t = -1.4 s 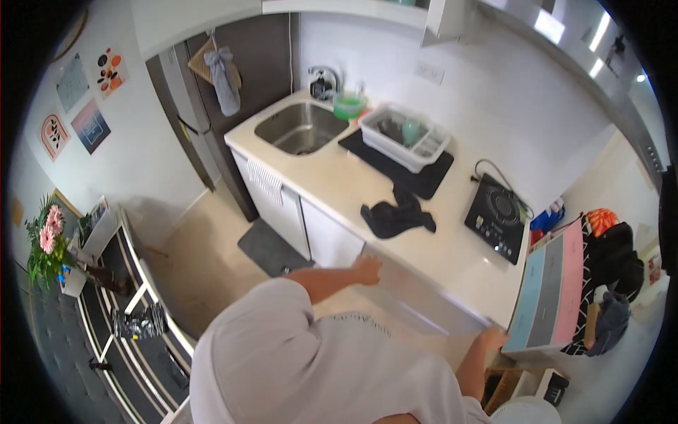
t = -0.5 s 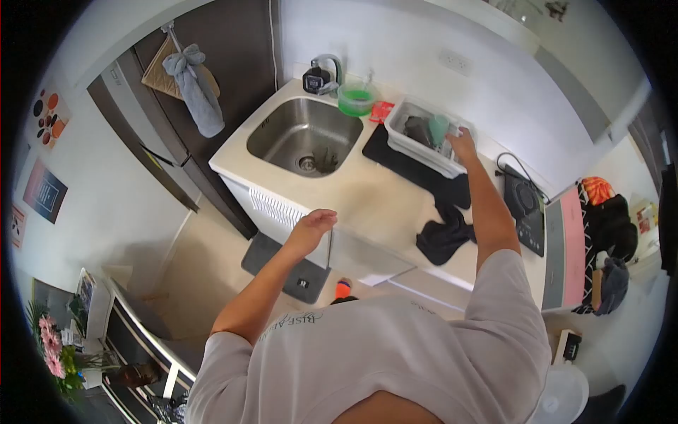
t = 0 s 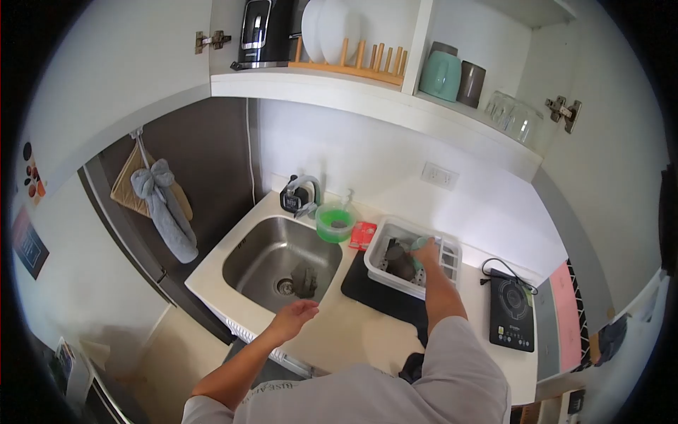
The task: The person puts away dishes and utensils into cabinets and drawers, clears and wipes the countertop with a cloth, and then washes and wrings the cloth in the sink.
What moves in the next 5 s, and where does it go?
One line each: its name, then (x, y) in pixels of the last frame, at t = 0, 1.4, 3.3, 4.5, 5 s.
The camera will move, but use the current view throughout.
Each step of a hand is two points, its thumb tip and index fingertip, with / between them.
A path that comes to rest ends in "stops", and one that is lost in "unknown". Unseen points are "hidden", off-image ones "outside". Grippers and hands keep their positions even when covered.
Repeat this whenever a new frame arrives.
teal mug: (421, 247) (479, 89) hidden (459, 86) (459, 86)
dark brown cup: (400, 265) (400, 265) (400, 265) (497, 44) (475, 61)
left hand: (316, 309)/(316, 306) (457, 72)/(460, 61) (422, 119)/(440, 83) (276, 267)/(276, 263) (246, 282)/(245, 279)
right hand: (410, 254)/(433, 239) (492, 90)/(482, 60) (459, 170)/(463, 166) (490, 35)/(521, 46) (466, 70)/(475, 75)

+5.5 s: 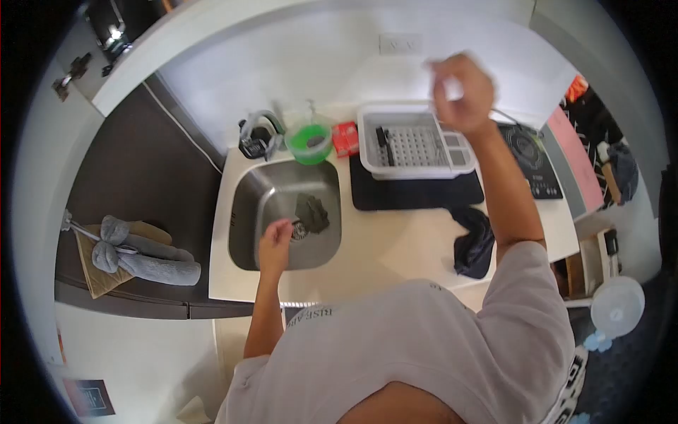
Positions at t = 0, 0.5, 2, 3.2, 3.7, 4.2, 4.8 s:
black-handled can opener: (385, 145) (387, 135) (409, 250) (486, 298) (476, 293) (477, 293) (473, 297)
metal spoon: hidden hidden (432, 235) (533, 276) (522, 270) (505, 287) (490, 291)
gray-fronted pot drawer: hidden hidden hidden (499, 275) (492, 276) (488, 277) (473, 275)
left hand: (289, 229)/(288, 224) (396, 144)/(390, 142) (394, 253)/(391, 246) (470, 305)/(470, 302) (460, 299)/(462, 296) stops
right hand: (437, 77)/(433, 70) (421, 144)/(422, 144) (431, 250)/(428, 234) (529, 277)/(528, 272) (520, 267)/(519, 266) (507, 279)/(505, 280) (469, 285)/(466, 284)

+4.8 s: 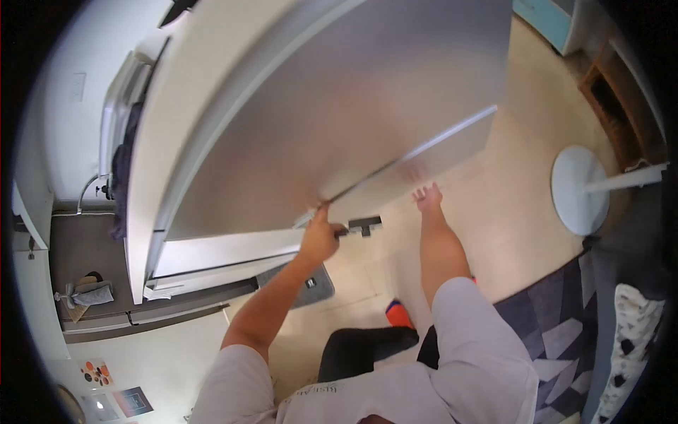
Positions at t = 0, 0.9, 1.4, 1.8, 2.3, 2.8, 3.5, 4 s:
black-handled can opener: (359, 226) (374, 271) (393, 340) (310, 333) (213, 237) (216, 312) outside (250, 400)
metal spoon: (473, 186) (451, 206) (472, 205) (514, 203) (410, 156) (430, 190) hidden hidden
gray-fronted pot drawer: (408, 170) (421, 195) (434, 258) (422, 276) stops
large dish and cutlery drawer: (355, 117) (355, 117) (355, 117) (355, 117) (318, 161) (333, 189) (247, 323) (257, 338)
left hand: (334, 235)/(345, 229) (351, 276)/(363, 267) (365, 341)/(379, 331) (278, 329)/(286, 316) (196, 249)/(198, 234) (196, 314)/(196, 301) (205, 419)/(211, 413) (213, 383)/(225, 382)
right hand: (431, 187)/(431, 185) (443, 202)/(441, 198) (475, 243)/(467, 240) (495, 202)/(498, 180) (409, 140)/(402, 131) (422, 190)/(417, 172) unknown

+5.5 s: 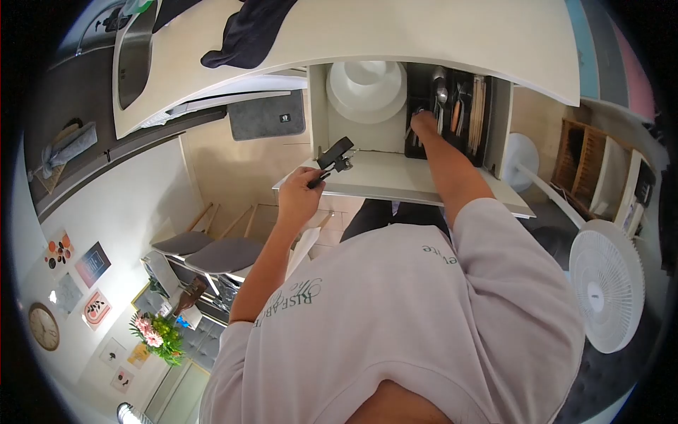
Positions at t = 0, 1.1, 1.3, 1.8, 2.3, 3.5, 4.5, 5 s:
black-handled can opener: (333, 161) (349, 145) (346, 149) (342, 151) (340, 153) (320, 152) (281, 169) (269, 159)
large dish and cutlery drawer: (403, 154) (411, 147) (410, 148) (409, 148) (406, 150) (390, 147) (405, 184) (405, 184)
shallow white utensil drawer: hidden hidden hidden hidden hidden hidden (409, 61) (407, 87)
left hand: (322, 185)/(322, 175) (336, 168)/(336, 158) (333, 172)/(333, 162) (330, 173)/(329, 163) (325, 175)/(326, 164) (297, 181)/(301, 165) (266, 194)/(271, 183) (261, 191)/(261, 176)
right hand: (415, 114)/(421, 118) (445, 113)/(449, 113) (441, 116)/(445, 115) (438, 97)/(440, 98) (437, 95)/(447, 89) (361, 96)/(365, 62) (417, 62)/(422, 43) (402, 132)/(395, 133)

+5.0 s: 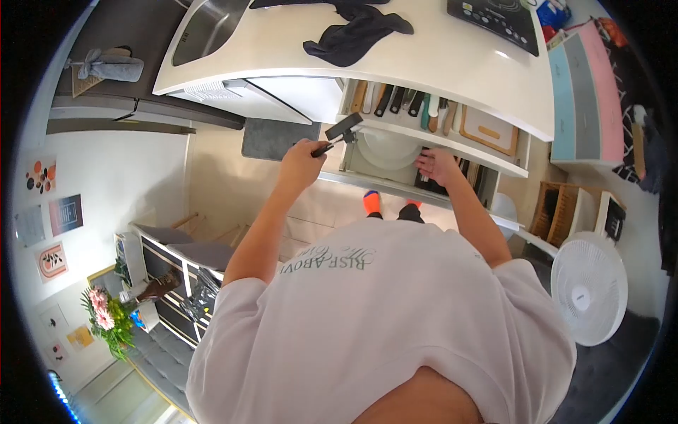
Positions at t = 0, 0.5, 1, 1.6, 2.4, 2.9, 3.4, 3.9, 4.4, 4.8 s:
black-handled can opener: (338, 132) (348, 126) (337, 127) (370, 110) (377, 124) stops
shallow white utensil drawer: (434, 122) (434, 147) (427, 146) (433, 145) stops
white cutting board with wooden rim: (488, 130) (488, 130) (488, 130) (481, 151) (497, 151) (494, 150) stops
white rice paddle: (368, 100) (368, 100) (368, 100) (368, 100) (368, 100) (365, 115) (367, 115) (365, 115) (365, 115) (361, 125)
left hand: (323, 155)/(325, 145) (335, 153)/(334, 145) (337, 155)/(329, 147) (377, 130)/(360, 118) (338, 147)/(332, 135) (365, 150)/(348, 138) (366, 154)/(352, 146) (368, 161)/(351, 154) (371, 153)/(357, 135) (372, 163)/(354, 153)
right hand: (428, 152)/(421, 153) (426, 176)/(434, 182) (460, 177)/(465, 176) (473, 184)/(475, 177) (485, 184)/(487, 178) (476, 188)/(481, 192) (481, 188)/(485, 175) (478, 188)/(481, 188) (421, 163)/(422, 140) (418, 175)/(417, 153)

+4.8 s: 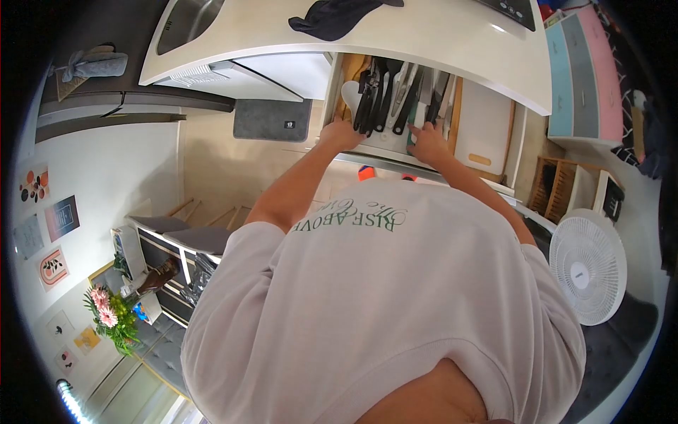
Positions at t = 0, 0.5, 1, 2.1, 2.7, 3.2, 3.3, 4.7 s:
large dish and cutlery drawer: (415, 171) (415, 171) (415, 171) (415, 171) (415, 171) (415, 171) (415, 171) (415, 82)
shallow white utensil drawer: (426, 117) (426, 117) (426, 117) (429, 97) (426, 78) (423, 71) hidden hidden
left hand: (363, 137)/(345, 127) (360, 136)/(346, 130) (356, 139)/(346, 130) (330, 77)/(322, 84) (300, 50)/(338, 62) (320, 58)/(334, 71) (322, 105)/(314, 107) (302, 45)/(331, 64)
right hand: (411, 148)/(410, 126) (394, 114)/(400, 96) (394, 126)/(396, 113) (521, 128)/(517, 136) (553, 122)/(540, 114) (529, 123)/(531, 124) (514, 158)/(525, 156) (543, 105)/(529, 102)

